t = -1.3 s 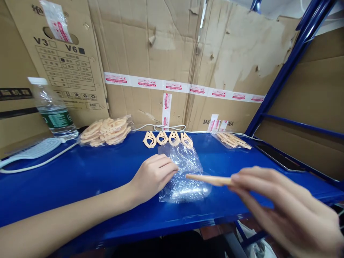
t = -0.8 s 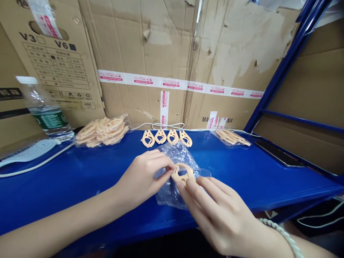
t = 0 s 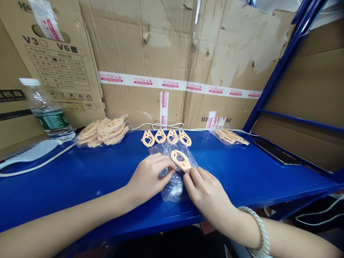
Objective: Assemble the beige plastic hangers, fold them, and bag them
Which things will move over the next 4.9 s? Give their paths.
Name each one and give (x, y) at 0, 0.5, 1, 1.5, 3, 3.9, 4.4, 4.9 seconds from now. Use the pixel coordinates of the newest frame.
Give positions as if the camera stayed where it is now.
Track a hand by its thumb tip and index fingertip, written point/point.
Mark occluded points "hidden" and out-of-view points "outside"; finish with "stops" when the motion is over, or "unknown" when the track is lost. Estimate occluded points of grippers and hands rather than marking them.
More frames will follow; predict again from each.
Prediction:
folded beige plastic hanger: (181, 161) (180, 157) (182, 160) (178, 176) (182, 169) (181, 162) (177, 159) (176, 163)
clear plastic bag: (175, 173) (177, 173) (180, 173) (173, 193) (174, 182) (177, 181) (180, 186) (181, 187)
left hand: (173, 168)/(175, 174) (174, 170)/(176, 175) (171, 170)/(174, 175) (172, 188)/(179, 189) (179, 144)/(184, 144) (180, 154)/(180, 151) (181, 158)/(180, 155) (181, 159)/(180, 159)
right hand: (191, 177)/(188, 184) (191, 171)/(190, 174) (194, 157)/(191, 158) (185, 194)/(190, 179) (193, 179)/(195, 174) (192, 171)/(192, 167) (187, 164)/(189, 164) (186, 169)/(190, 169)

